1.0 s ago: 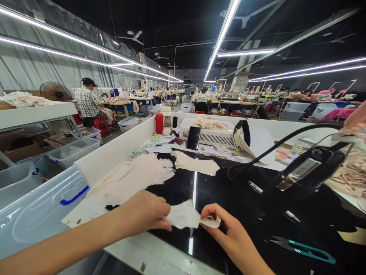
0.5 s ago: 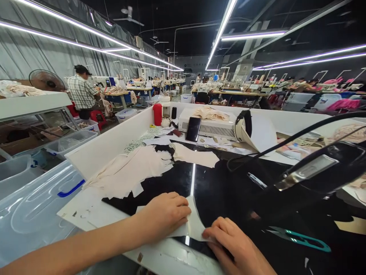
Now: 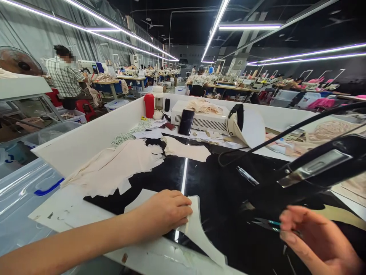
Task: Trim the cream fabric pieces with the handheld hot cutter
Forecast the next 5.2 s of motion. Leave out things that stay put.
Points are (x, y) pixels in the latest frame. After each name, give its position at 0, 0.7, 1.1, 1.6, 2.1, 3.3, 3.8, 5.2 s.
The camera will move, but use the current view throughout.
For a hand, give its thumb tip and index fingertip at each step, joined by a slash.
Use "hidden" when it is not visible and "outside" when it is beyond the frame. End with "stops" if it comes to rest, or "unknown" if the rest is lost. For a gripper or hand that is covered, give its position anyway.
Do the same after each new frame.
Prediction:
cream fabric piece: (192, 222) (160, 210) (156, 207) (156, 205) (180, 230) (152, 206) stops
black handheld hot cutter: (312, 174) (253, 153) (235, 151) (243, 152) (243, 151) (241, 153) (238, 151) (238, 150)
left hand: (189, 219)/(190, 217) (202, 225)/(200, 218) (203, 218)/(203, 216) (202, 220)/(201, 213) (191, 208)/(192, 204) (197, 219)/(197, 222) (197, 217)/(200, 213) (194, 214)/(197, 214)

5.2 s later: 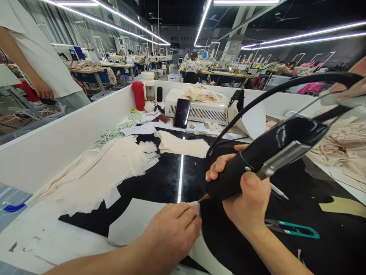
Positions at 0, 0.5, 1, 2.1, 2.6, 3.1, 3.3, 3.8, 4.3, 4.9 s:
cream fabric piece: (146, 215) (145, 215) (146, 215) (136, 205) (144, 209) (145, 207) (144, 207) (144, 208) (143, 208) (146, 206)
black handheld hot cutter: (266, 156) (266, 156) (259, 157) (320, 179) (321, 197) (320, 196) (321, 194) (315, 193) (334, 205) (329, 218)
left hand: (195, 220)/(199, 219) (197, 221)/(199, 218) (197, 222)/(197, 221) (179, 204)/(180, 198) (206, 249)/(204, 233) (199, 245)/(199, 229) (198, 245)/(199, 229) (199, 245)/(199, 228) (199, 244)/(200, 228) (189, 240)/(191, 230)
right hand: (242, 167)/(236, 150) (240, 167)/(234, 150) (235, 170)/(231, 151) (249, 184)/(260, 170) (257, 204)/(268, 183) (252, 203)/(261, 185) (256, 199)/(263, 180) (248, 192)/(259, 181) (255, 203)/(267, 187) (276, 219)/(284, 187)

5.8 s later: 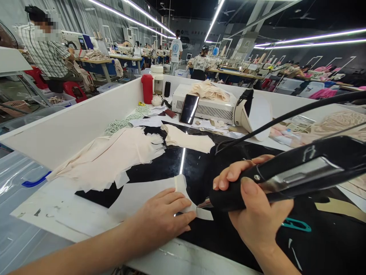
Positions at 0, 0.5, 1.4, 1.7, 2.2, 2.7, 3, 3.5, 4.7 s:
cream fabric piece: (152, 193) (151, 192) (151, 191) (152, 191) (181, 221) (174, 215) (171, 215) (171, 216) (176, 223)
black handheld hot cutter: (289, 172) (305, 178) (312, 195) (316, 190) (299, 152) (276, 158) (268, 159) (267, 161) (286, 168)
left hand: (190, 225)/(195, 217) (189, 223)/(194, 217) (189, 223)/(193, 217) (187, 218)/(192, 209) (176, 215)/(182, 219) (191, 210)/(205, 194) (188, 211)/(200, 196) (188, 211)/(203, 197) (181, 206)/(182, 208)
right hand: (238, 173)/(253, 162) (252, 180)/(267, 166) (264, 192)/(276, 173) (259, 187)/(271, 171) (254, 151)/(266, 148) (237, 157)/(254, 154) (232, 157)/(244, 153) (231, 160)/(243, 156) (245, 167)/(250, 162)

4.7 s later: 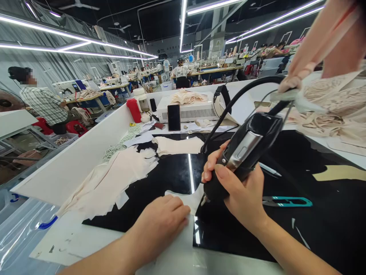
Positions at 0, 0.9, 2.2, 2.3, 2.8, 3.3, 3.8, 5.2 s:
cream fabric piece: (183, 232) (173, 218) (176, 225) (176, 225) (175, 224) (171, 226) (173, 228) (161, 209)
black handheld hot cutter: (243, 153) (254, 161) (213, 140) (212, 141) (220, 142) (223, 143) (228, 147) (266, 167)
left hand: (184, 213)/(186, 215) (180, 192)/(187, 193) (181, 199)/(189, 199) (181, 199)/(188, 199) (179, 200)/(187, 200) (178, 202)/(188, 201) (185, 208)/(193, 210) (197, 222)/(204, 219)
right hand: (210, 161)/(221, 155) (219, 177)/(225, 163) (187, 148)/(202, 141) (187, 149)/(201, 141) (193, 151)/(206, 143) (194, 152)/(207, 145) (197, 156)/(210, 147) (226, 175)/(240, 163)

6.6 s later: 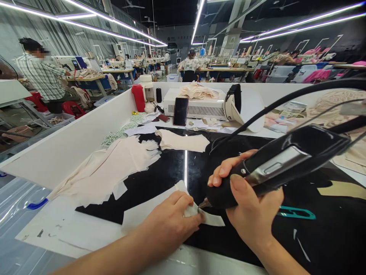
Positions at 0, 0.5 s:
black handheld hot cutter: (274, 164) (257, 160)
right hand: (228, 169)/(242, 158) (216, 163)/(230, 158)

